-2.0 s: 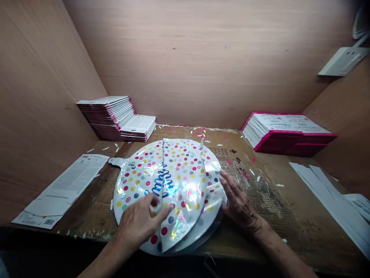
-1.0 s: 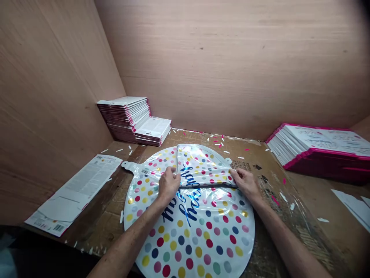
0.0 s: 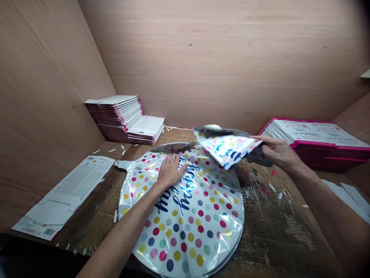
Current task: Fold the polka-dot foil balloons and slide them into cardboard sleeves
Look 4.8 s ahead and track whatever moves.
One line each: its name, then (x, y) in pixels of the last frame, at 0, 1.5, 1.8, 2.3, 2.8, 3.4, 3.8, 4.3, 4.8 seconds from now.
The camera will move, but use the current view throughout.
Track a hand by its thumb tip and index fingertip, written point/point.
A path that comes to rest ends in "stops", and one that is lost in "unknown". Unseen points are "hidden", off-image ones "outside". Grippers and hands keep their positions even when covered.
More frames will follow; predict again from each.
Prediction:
polka-dot foil balloon: (230, 147) (274, 195) (198, 198) (181, 210) (175, 184) (174, 184) (175, 197) (181, 180) (178, 196)
left hand: (187, 164)/(180, 156) (205, 134)/(202, 142) (194, 190)/(191, 190) (151, 215)/(166, 199) (156, 195)/(155, 188) (163, 192)/(162, 178) (156, 197)/(177, 191) (168, 178)/(164, 175) (169, 178)/(166, 179)
right hand: (259, 146)/(248, 141) (289, 211)/(290, 180) (187, 229)/(193, 192) (196, 220)/(185, 213) (185, 178)/(193, 186) (174, 196)/(171, 188) (182, 216)/(174, 214) (192, 174)/(197, 180) (177, 183)/(179, 179)

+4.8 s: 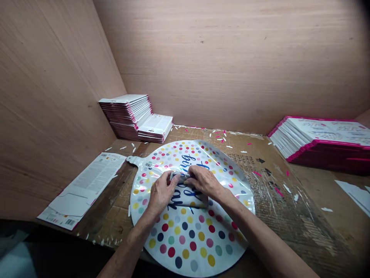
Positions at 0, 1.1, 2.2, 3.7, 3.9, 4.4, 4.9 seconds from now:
polka-dot foil balloon: (188, 193) (206, 216) (199, 228) hidden hidden hidden hidden
white cardboard sleeve: (86, 188) (98, 177) (175, 178) (197, 198) (210, 206) (220, 229) (224, 231)
left hand: (179, 175)/(176, 175) (111, 180)/(104, 190) (172, 203)/(174, 206) (176, 203)/(215, 212) (187, 210)/(183, 233) (216, 226)/(222, 214) (219, 228)/(224, 217)
right hand: (187, 179)/(189, 176) (207, 193)/(215, 202) (197, 200)/(202, 190) (207, 259)/(198, 239) (230, 264)/(215, 249) (235, 251)/(226, 246) (233, 258)/(235, 258)

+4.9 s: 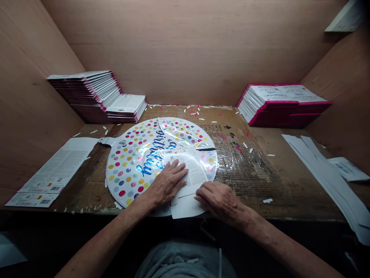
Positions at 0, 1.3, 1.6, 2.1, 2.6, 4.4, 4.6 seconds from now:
white cardboard sleeve: (188, 181) (192, 182) (194, 183) (188, 180) (204, 186) (84, 87) (70, 76)
left hand: (186, 181)/(191, 173) (189, 186)/(195, 178) (189, 187)/(194, 179) (186, 220)/(185, 212) (185, 201)/(176, 194) (63, 96)/(64, 101) (49, 76)/(49, 83)
right hand: (194, 197)/(197, 198) (187, 201)/(192, 200) (222, 235)/(224, 226) (205, 214)/(201, 209) (215, 219)/(206, 207) (119, 180)/(119, 182) (120, 189)/(122, 192)

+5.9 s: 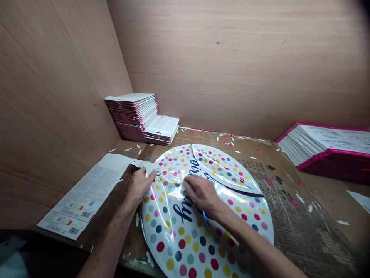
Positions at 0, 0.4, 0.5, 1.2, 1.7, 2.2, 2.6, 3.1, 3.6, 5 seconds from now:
polka-dot foil balloon: (205, 208) (211, 207) (209, 208) (214, 202) (215, 210) (216, 222) (212, 201) (214, 212) (214, 209) (218, 216)
left hand: (156, 172)/(149, 178) (152, 174)/(148, 181) (151, 173)/(149, 181) (155, 172)/(153, 177) (166, 183)/(164, 186) unknown
right hand: (185, 182)/(185, 187) (228, 155)/(229, 151) (186, 162)/(187, 167) (154, 163)/(158, 169) (190, 154)/(194, 157) (188, 156)/(193, 161) (225, 176)/(220, 164) (228, 148)/(220, 152) (181, 148)/(183, 146) (258, 249)/(237, 223)

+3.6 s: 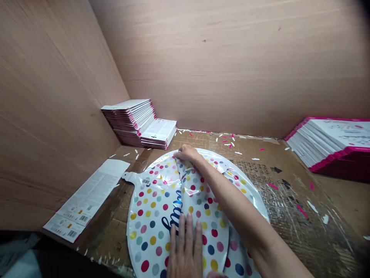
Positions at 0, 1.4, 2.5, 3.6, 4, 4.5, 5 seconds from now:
polka-dot foil balloon: (208, 216) (212, 229) (211, 235) (204, 172) (202, 171) (198, 173) (198, 173)
left hand: (213, 256)/(200, 223) (214, 218)/(203, 190) (174, 248)/(201, 221) (178, 179)/(178, 176) (177, 176)/(174, 168) (180, 175)/(167, 166) (180, 171)/(172, 160)
right hand: (177, 151)/(180, 149) (253, 265)/(230, 233) (238, 241)/(240, 241) (235, 169)/(239, 182) (228, 170)/(234, 179) (231, 174)/(230, 174) (227, 173)/(227, 168)

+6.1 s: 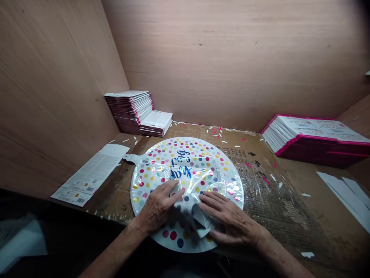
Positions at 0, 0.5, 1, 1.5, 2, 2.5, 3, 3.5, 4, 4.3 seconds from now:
polka-dot foil balloon: (195, 197) (186, 204) (175, 178) (174, 171) (178, 174) (172, 180) (177, 171) (177, 174) (174, 175) (182, 189)
left hand: (174, 199)/(184, 192) (164, 204)/(176, 195) (159, 192)/(153, 177) (160, 182)/(161, 172) (164, 188)/(169, 185) (164, 183)/(165, 175) (174, 176)/(169, 162) (176, 180)/(169, 166) (163, 168)/(159, 162) (175, 170)/(173, 176)
right hand: (212, 234)/(198, 206) (204, 205)/(192, 198) (185, 172)/(193, 178) (169, 190)/(166, 188) (195, 175)/(191, 179) (187, 179)/(183, 183) (188, 164)/(189, 159) (185, 176)/(188, 177) (179, 172)/(184, 172) (183, 180)/(186, 173)

